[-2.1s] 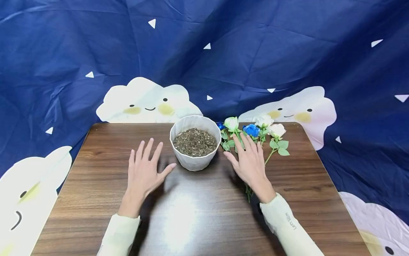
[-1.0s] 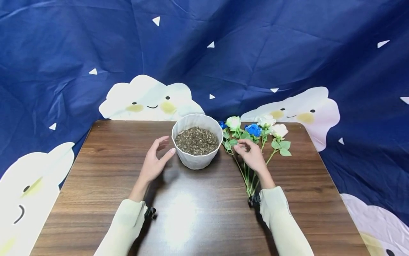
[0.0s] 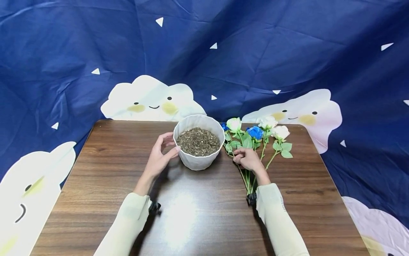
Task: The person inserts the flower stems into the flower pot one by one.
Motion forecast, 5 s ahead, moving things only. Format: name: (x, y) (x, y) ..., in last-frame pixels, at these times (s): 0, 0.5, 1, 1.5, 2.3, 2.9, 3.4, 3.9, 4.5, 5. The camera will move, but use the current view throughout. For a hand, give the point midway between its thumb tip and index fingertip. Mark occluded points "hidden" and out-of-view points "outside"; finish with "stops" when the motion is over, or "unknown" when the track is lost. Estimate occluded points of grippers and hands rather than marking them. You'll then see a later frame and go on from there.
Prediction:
dark blue rose: (229, 143) (231, 141) (237, 134) (243, 129) (250, 121) (254, 106) (255, 98) (241, 95) (230, 93) (225, 90)
right hand: (239, 156) (238, 153) (240, 145) (244, 140) (248, 130) (250, 113) (244, 106) (233, 103) (225, 101) (221, 100)

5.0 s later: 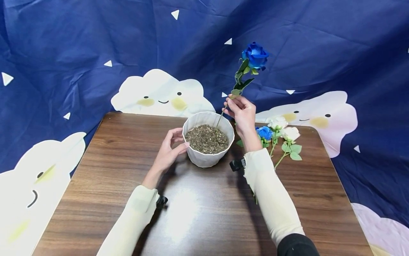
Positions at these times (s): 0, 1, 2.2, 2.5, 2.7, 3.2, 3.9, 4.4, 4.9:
dark blue rose: (238, 88) (225, 94) (217, 101) (218, 98) (218, 96) (225, 94) stops
right hand: (232, 98) (222, 106) (218, 113) (219, 111) (221, 110) (228, 110) (247, 110) (255, 118) (259, 129)

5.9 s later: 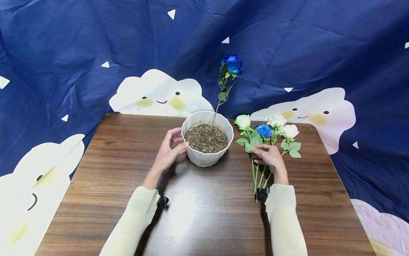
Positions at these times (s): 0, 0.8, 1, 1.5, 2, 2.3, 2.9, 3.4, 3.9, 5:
pale green rose: (250, 144) (249, 146) (248, 145) (250, 142) (253, 138) (260, 132) (267, 125) (268, 118) (273, 105) (265, 85)
right hand: (257, 148) (254, 159) (254, 158) (255, 153) (257, 147) (259, 143) (266, 135) (267, 128) (269, 116) (254, 102)

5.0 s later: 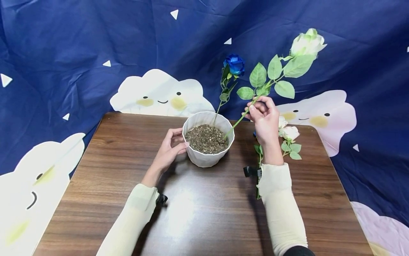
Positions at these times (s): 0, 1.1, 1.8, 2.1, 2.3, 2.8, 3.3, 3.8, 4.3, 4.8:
pale green rose: (267, 87) (241, 91) (231, 95) (230, 95) (228, 96) (225, 98) (224, 97) (225, 96) (221, 94) (221, 94)
right hand: (256, 103) (236, 108) (229, 112) (228, 112) (226, 113) (226, 114) (225, 116) (225, 115) (233, 112) (257, 119)

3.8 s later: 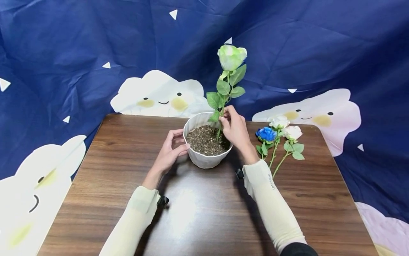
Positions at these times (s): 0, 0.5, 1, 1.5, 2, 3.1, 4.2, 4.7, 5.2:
light blue rose: (265, 144) (265, 144) (265, 144) (265, 144) (265, 144) (267, 154) (270, 148) (276, 143) (281, 142)
right hand: (226, 116) (234, 113) (258, 119) (272, 128) (269, 141) (265, 158) (270, 148) (272, 142) (272, 139)

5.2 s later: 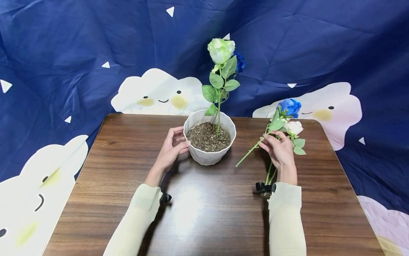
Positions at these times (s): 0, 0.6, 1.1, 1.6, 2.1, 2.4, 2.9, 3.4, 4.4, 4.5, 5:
light blue rose: (272, 130) (270, 125) (274, 116) (278, 106) (268, 99) (262, 98) (248, 98) (234, 99) (206, 99) (203, 100) (196, 104)
right hand: (272, 135) (270, 131) (272, 122) (275, 113) (264, 107) (258, 107) (244, 106) (232, 106) (210, 106) (208, 107) (202, 112)

